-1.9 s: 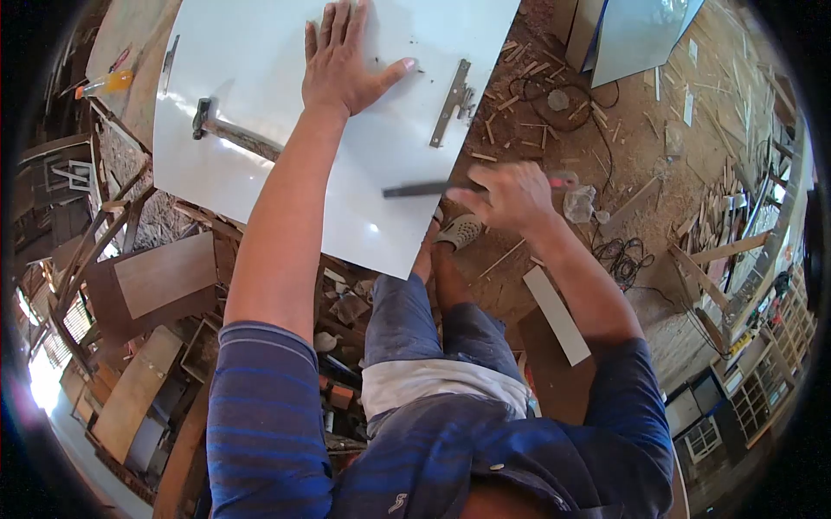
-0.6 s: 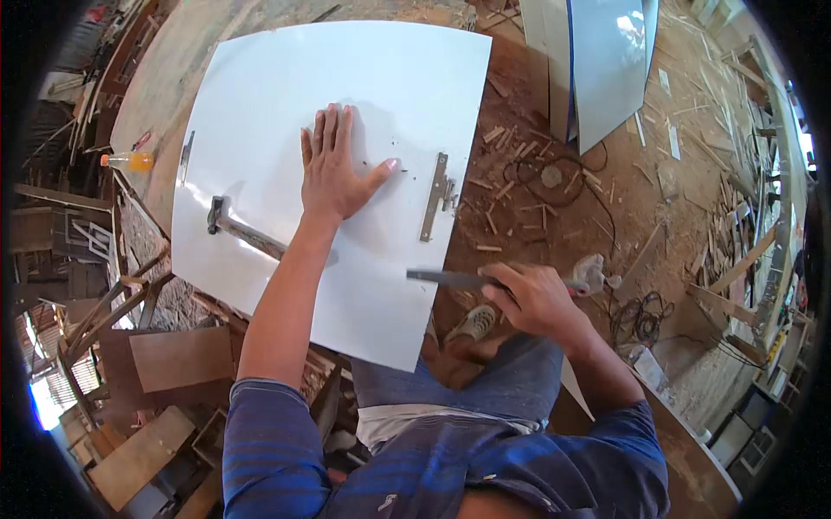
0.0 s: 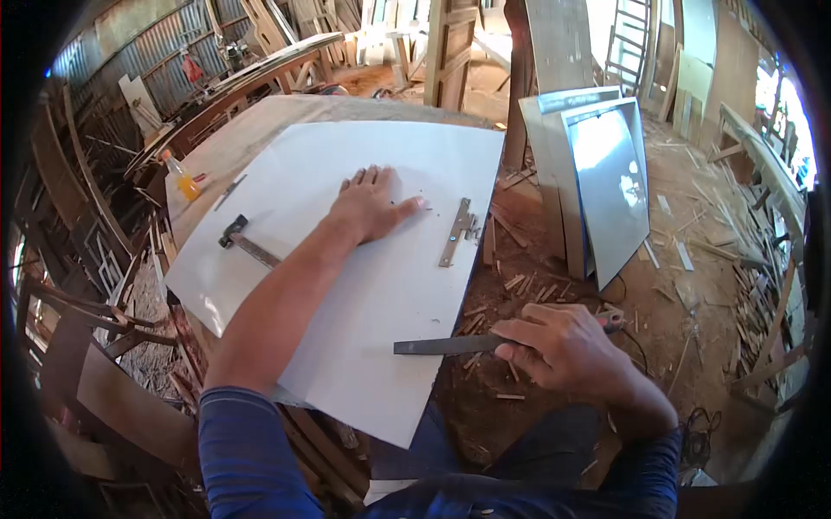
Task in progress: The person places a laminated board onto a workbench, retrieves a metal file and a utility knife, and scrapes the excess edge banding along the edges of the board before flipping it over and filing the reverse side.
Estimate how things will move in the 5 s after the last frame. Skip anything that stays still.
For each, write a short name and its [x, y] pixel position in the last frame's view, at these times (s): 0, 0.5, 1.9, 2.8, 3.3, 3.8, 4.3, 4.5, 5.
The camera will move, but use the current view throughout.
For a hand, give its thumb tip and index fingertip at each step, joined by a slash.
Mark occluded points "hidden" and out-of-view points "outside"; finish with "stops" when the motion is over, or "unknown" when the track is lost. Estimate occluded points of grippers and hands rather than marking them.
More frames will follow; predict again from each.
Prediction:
metal file with red and black handle: [504, 339] [508, 351] [459, 384] [464, 394] [445, 434] [455, 420] [568, 363] [541, 373] [512, 390]
left hand: [418, 200]/[383, 166] [418, 464]/[417, 347] [432, 456]/[395, 322] [434, 448]/[392, 316] [431, 443]/[398, 311] [429, 432]/[397, 306] [431, 433]/[419, 405] [434, 422]/[428, 420] [443, 447]/[426, 435]
right hand: [501, 354]/[504, 333] [500, 363]/[518, 345] [442, 370]/[425, 324] [453, 393]/[435, 346] [421, 406]/[401, 360] [437, 409]/[418, 363] [563, 359]/[570, 312] [537, 371]/[545, 323] [498, 402]/[489, 360]

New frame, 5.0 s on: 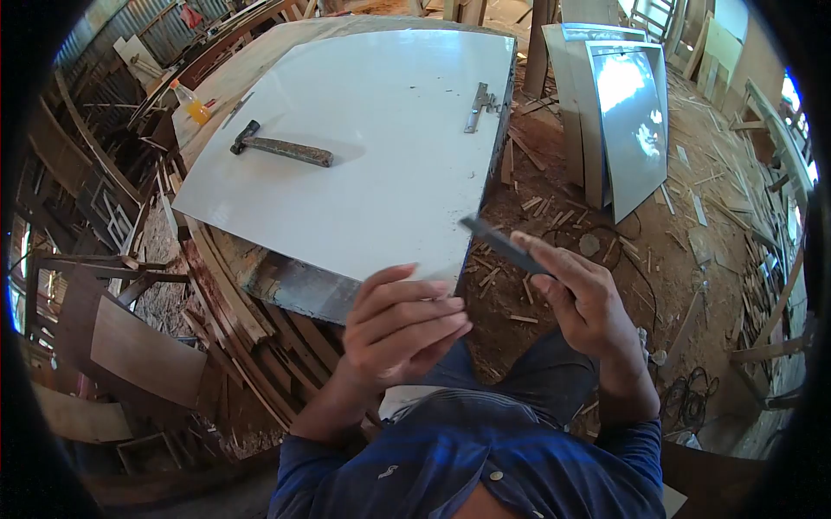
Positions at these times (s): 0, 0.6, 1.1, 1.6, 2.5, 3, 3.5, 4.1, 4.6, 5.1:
metal file with red and black handle: [545, 269] [526, 274] [541, 290] [522, 261] [537, 237] [529, 218] [525, 193] [575, 220] [537, 157] [538, 157]
left hand: [469, 336]/[452, 317] [408, 260]/[393, 203] [412, 255]/[376, 188] [422, 256]/[379, 188] [417, 258]/[366, 183] [419, 259]/[363, 182] [420, 275]/[360, 192] [419, 117]/[396, 77] [418, 123]/[396, 79] unknown
right hand: [530, 284]/[522, 231] [507, 287]/[475, 261] [514, 302]/[489, 287] [496, 276]/[475, 258] [518, 249]/[497, 234] [506, 230]/[485, 207] [496, 201]/[477, 188] [563, 234]/[529, 220] [521, 173]/[496, 161] [529, 177]/[503, 162]

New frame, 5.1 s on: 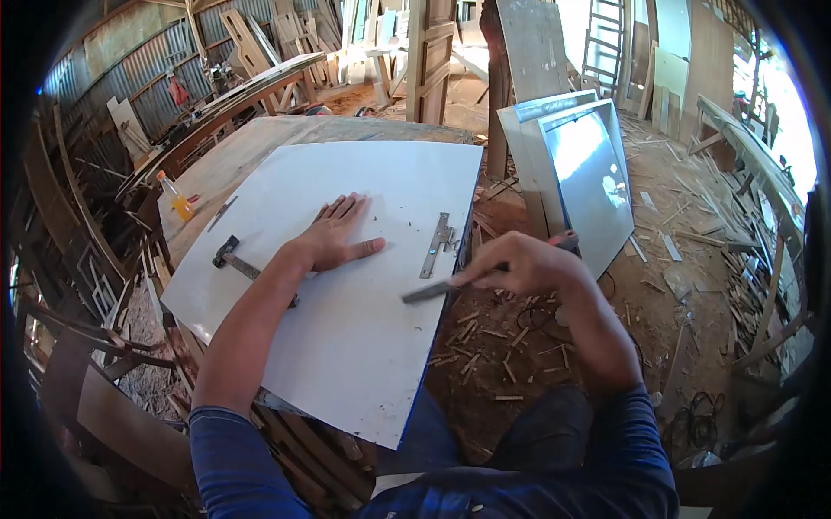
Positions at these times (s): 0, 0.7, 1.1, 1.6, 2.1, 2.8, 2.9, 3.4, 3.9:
metal file with red and black handle: [487, 271] [473, 258] [480, 248] [490, 241] [490, 278] [505, 404] [495, 405] [504, 325] [493, 366]
right hand: [481, 290]/[455, 281] [473, 268]/[448, 262] [477, 260]/[453, 252] [479, 262]/[468, 226] [482, 291]/[456, 253] [495, 415]/[452, 397] [487, 420]/[439, 405] [469, 333]/[441, 313] [470, 384]/[438, 366]

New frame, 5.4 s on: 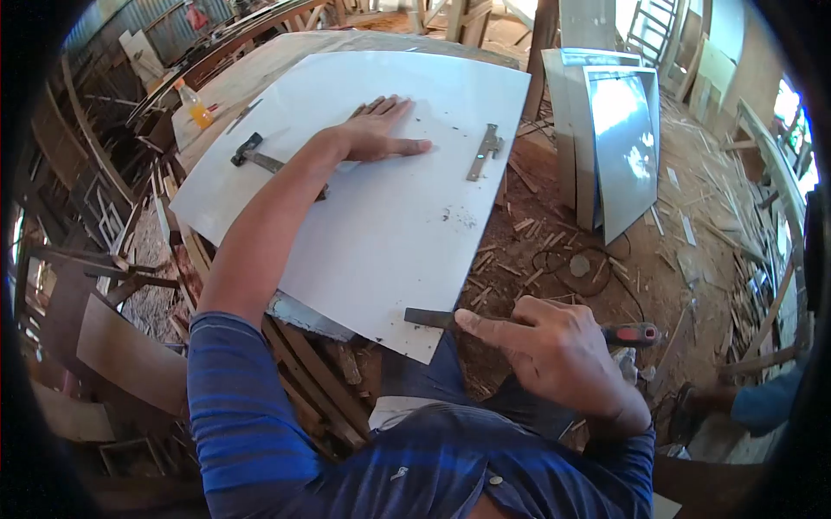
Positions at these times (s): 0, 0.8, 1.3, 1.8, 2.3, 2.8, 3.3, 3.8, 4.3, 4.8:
metal file with red and black handle: [530, 328] [520, 278] [524, 325] [515, 312] [508, 313] [604, 283] [614, 295] [588, 292] [587, 278] [584, 227]
right hand: [506, 327]/[469, 306] [488, 284]/[463, 256] [502, 338]/[468, 313] [496, 325]/[455, 294] [489, 333]/[444, 306] [586, 274]/[593, 235] [615, 297]/[615, 281] [586, 294]/[585, 287] [562, 283]/[557, 244] [560, 215]/[539, 180]

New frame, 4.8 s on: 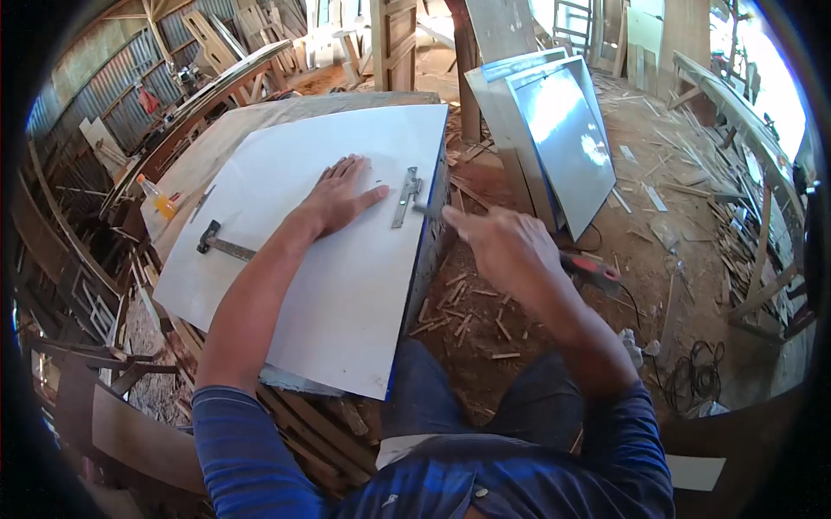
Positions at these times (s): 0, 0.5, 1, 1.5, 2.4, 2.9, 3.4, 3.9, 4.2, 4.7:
metal file with red and black handle: [509, 240] [510, 256] [516, 270] [503, 256] [502, 218] [494, 157] [495, 126] [511, 147] [461, 107] [405, 153]
right hand: [482, 236]/[454, 209] [481, 247]/[450, 224] [479, 257]/[453, 231] [472, 247]/[450, 225] [473, 206]/[449, 184] [458, 140]/[459, 145] [463, 119]/[465, 121] [485, 128]/[486, 131] [442, 110]/[455, 102] [387, 157]/[408, 158]

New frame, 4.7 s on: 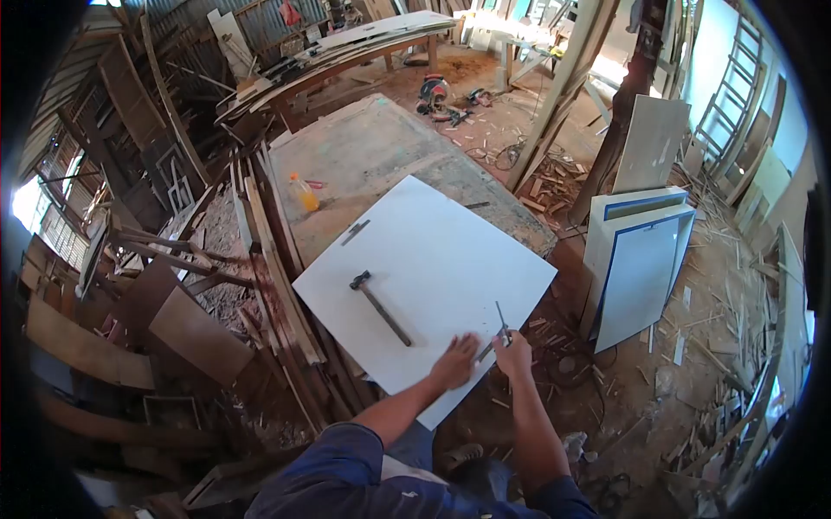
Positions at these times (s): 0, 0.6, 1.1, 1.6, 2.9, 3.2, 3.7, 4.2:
metal file with red and black handle: [505, 333] [443, 268] [436, 250] [443, 255] [595, 396] [569, 362] [662, 380] [731, 382]
red utility knife: [313, 184] [313, 184] [312, 182] [375, 207] [718, 444] [708, 428] [711, 422] [743, 429]
left hand: [475, 365]/[476, 341] [360, 203]/[355, 204] [336, 185]/[325, 180] [373, 204]/[376, 211] [600, 404]/[595, 407] [575, 369]/[570, 372] [665, 386]/[660, 390] [732, 387]/[725, 390]
right hand: [495, 336]/[506, 333] [426, 260]/[437, 260] [423, 248]/[432, 243] [425, 250]/[433, 247] [723, 438]/[717, 413] [719, 424]/[710, 414] [722, 414]/[715, 411] [751, 423]/[746, 421]

